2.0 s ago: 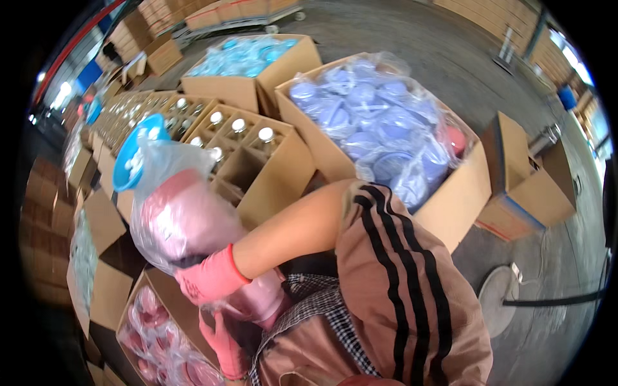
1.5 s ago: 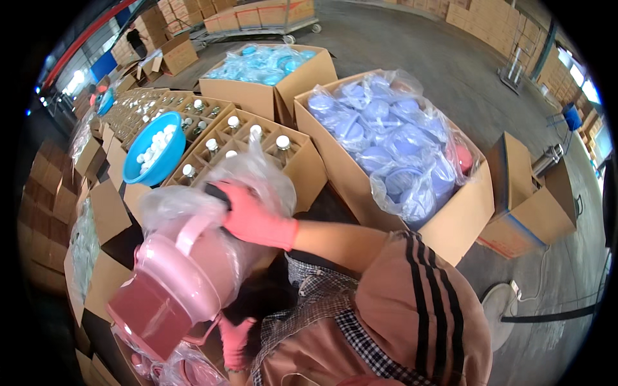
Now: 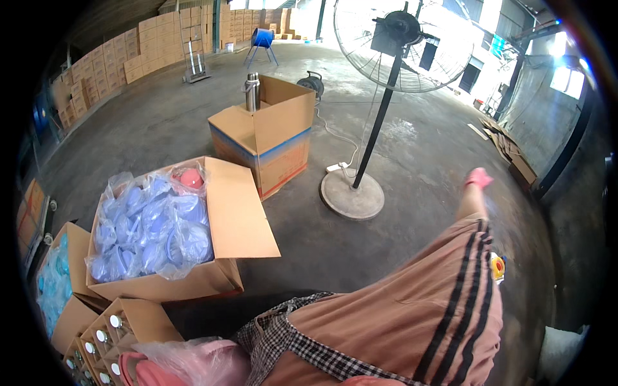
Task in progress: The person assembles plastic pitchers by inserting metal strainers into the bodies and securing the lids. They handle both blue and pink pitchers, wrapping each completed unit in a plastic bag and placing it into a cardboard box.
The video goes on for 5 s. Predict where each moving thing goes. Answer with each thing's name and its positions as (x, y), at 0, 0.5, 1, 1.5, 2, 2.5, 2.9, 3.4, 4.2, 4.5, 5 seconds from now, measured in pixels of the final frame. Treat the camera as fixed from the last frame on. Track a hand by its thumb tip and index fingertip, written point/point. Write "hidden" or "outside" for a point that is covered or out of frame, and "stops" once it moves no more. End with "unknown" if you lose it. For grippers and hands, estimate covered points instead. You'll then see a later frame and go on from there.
pink plastic pitcher: (188, 367) outside outside outside outside outside outside outside (146, 380) (147, 337) (104, 179)
clear plastic bag: (201, 361) outside (208, 385) (199, 376) (204, 383) (198, 380) outside outside outside (144, 343) (121, 178)
lavender-blue pitcher body: (190, 207) (190, 207) (190, 207) (196, 216) (193, 208) (154, 191) (99, 230) (85, 261) (92, 262) stops
clear plastic bag: hidden hidden (186, 218) (193, 213) (190, 203) (136, 178) (76, 219) (91, 276) (98, 274) stops
left hand: outside outside outside outside outside outside outside outside (192, 372)/(155, 378) (232, 364)/(192, 346) (170, 295)/(156, 289)
right hand: (480, 167)/(484, 174) (235, 239)/(233, 228) (188, 224)/(187, 220) (191, 217)/(186, 212) (188, 195)/(191, 193) (116, 130)/(118, 135) (39, 154)/(38, 163) (90, 310)/(89, 303) (144, 372)/outside (115, 300)/(122, 318) (125, 62)/(118, 77)

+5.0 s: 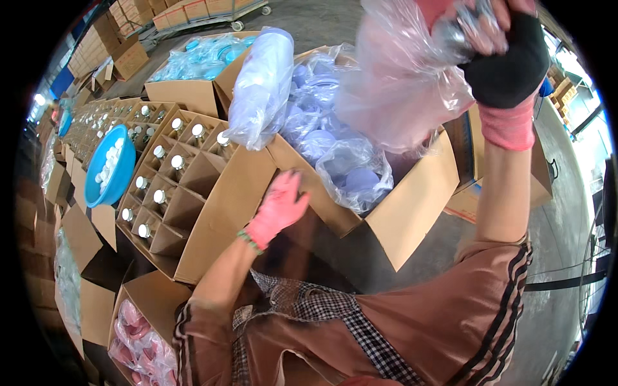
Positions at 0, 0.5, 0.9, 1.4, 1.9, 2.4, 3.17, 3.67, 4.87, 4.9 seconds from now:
pink plastic pitcher: (410, 72) (435, 112) (423, 96) (415, 89) (405, 158) (403, 159) (401, 148) stops
clear plastic bag: (406, 82) (426, 114) (415, 106) (409, 95) (395, 157) (397, 162) hidden hidden hidden hidden
lavender-blue pitcher body: (262, 87) (262, 87) (262, 87) (262, 87) (262, 87) (262, 87) (243, 95) (128, 280) (187, 316) (197, 302)
clear plastic bag: (259, 101) (259, 101) (259, 101) (259, 101) (259, 101) (259, 101) (244, 83) (101, 268) (217, 330) (230, 326)
left hand: (306, 192)/(301, 172) (366, 182)/(364, 167) (366, 182)/(374, 171) (361, 170)/(359, 158) (342, 173)/(338, 154) (276, 237)/(271, 213) (209, 289)/(196, 278) (150, 293)/(128, 272) (219, 343)/(193, 334) (221, 342)/(196, 332)

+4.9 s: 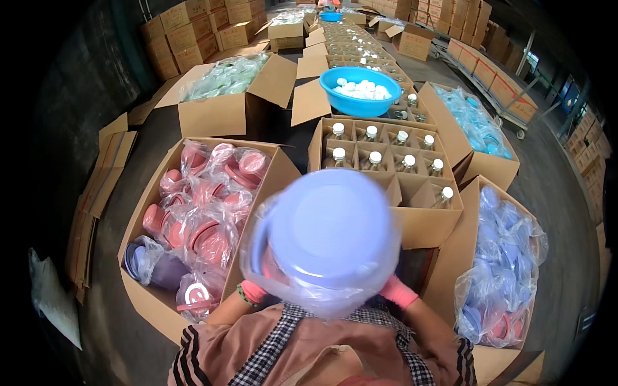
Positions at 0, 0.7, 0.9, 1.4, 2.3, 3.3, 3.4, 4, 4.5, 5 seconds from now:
lavender-blue pitcher body: (326, 241) (397, 220) (388, 237) (395, 262) (386, 146) (372, 239) (368, 239) (355, 236) (350, 238) (350, 238)
clear plastic bag: (319, 280) (357, 255) (363, 254) (369, 263) (344, 243) (313, 244) stops
round lavender cap with black center: hidden hidden hidden hidden (377, 65) (389, 203) (382, 194) (357, 186) (384, 176) (380, 151)
left hand: (300, 278)/(297, 250) (340, 252)/(332, 223) (341, 272)/(344, 246) (338, 277)/(345, 254) (340, 288)/(352, 287) (373, 185)/(368, 186) (387, 204)/(376, 190) (343, 186)/(338, 171) (362, 214)/(368, 198) (366, 187)/(359, 164)
right hand: (365, 289)/(371, 255) (454, 219)/(491, 153) (444, 237)/(458, 188) (490, 208)/(492, 232) (417, 210)/(438, 188) (426, 198)/(414, 192) (417, 185)/(398, 183) (397, 177)/(390, 174) (458, 191)/(443, 151) (388, 170)/(388, 165)

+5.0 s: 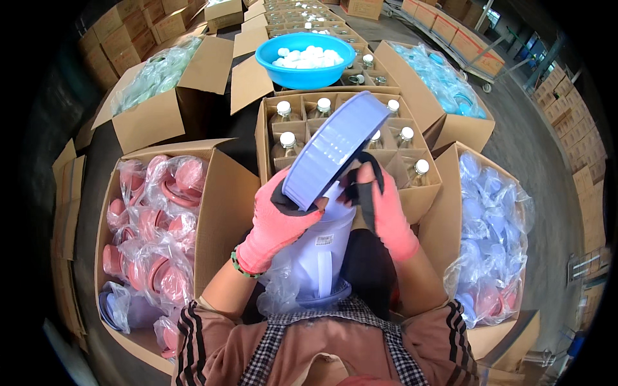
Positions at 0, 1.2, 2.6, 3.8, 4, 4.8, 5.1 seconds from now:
round lavender cap with black center: (336, 150) (273, 147) (235, 180) (277, 139) (321, 155) (310, 180) (259, 126)
silvery glass liner: (418, 175) (409, 176) (321, 147) (316, 209) stops
left hand: (321, 205)/(309, 172) (259, 171)/(261, 168) (249, 162)/(278, 163) (235, 138)/(227, 124) (288, 169)/(282, 124) (275, 189)/(278, 163) (221, 133)/(220, 124)
right hand: (350, 176)/(349, 162) (408, 168)/(416, 158) (371, 143)/(362, 126) (378, 95)/(334, 105) (367, 128)/(346, 132) (351, 164)/(347, 156) (321, 165)/(319, 150)

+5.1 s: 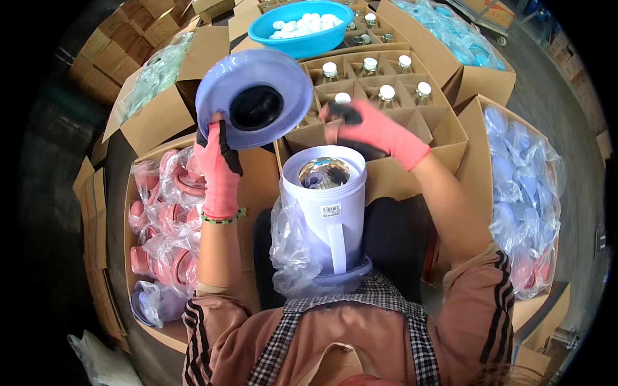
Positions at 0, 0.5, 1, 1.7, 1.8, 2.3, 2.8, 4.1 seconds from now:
lavender-blue pitcher body: (326, 212) (326, 212) (326, 212) (326, 223) (325, 222) (326, 236) (326, 233) (332, 242)
round lavender cap with black center: (255, 100) (239, 115) (335, 149) (322, 162) (323, 163) (324, 171) (323, 169) (324, 178)
left hand: (214, 116)/(214, 107) (214, 145)/(216, 135) (315, 172)/(313, 141) (301, 167)/(285, 133) (275, 150)/(290, 140) (297, 222)/(289, 161) (298, 215)/(290, 165) (311, 225)/(298, 191)
right hand: (328, 130)/(325, 115) (310, 183)/(336, 170) (366, 115)/(344, 124) (363, 144)/(346, 136) (363, 147)/(350, 138) (359, 217)/(355, 158) (354, 207)/(354, 165) (350, 223)/(353, 189)

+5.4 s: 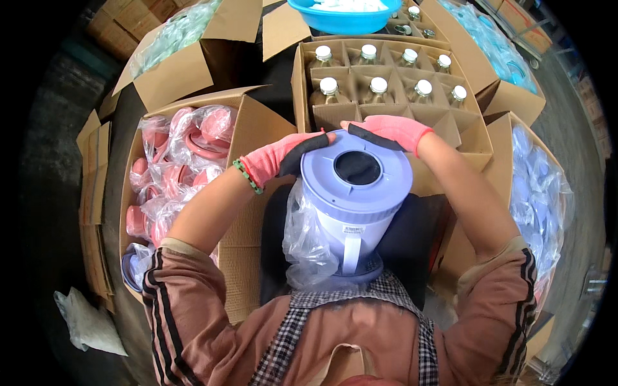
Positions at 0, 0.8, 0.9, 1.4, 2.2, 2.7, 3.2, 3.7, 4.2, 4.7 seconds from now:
lavender-blue pitcher body: (352, 232) (357, 233) (354, 232) (351, 216) (348, 216) (346, 216) (358, 220) (359, 213) (356, 225) (355, 219)
round lavender cap with black center: (356, 172) (367, 177) (365, 175) (377, 172) (364, 172) (352, 163) (364, 164) (365, 154) (365, 170) (368, 164)
left hand: (332, 133)/(337, 150) (326, 151)/(321, 170) (323, 148)/(321, 166) (312, 139)/(315, 191) (322, 149)/(325, 174) (321, 195)/(326, 140) (336, 217)/(337, 163) (319, 137)/(316, 116) (317, 136)/(344, 138) (321, 140)/(341, 139)
right hand: (345, 135)/(358, 144) (330, 137)/(346, 132) (325, 130)/(347, 130) (376, 114)/(390, 138) (302, 137)/(330, 143) (377, 203)/(367, 158) (391, 211)/(401, 156) (443, 130)/(429, 127) (388, 172)/(392, 149) (351, 159)/(372, 153)

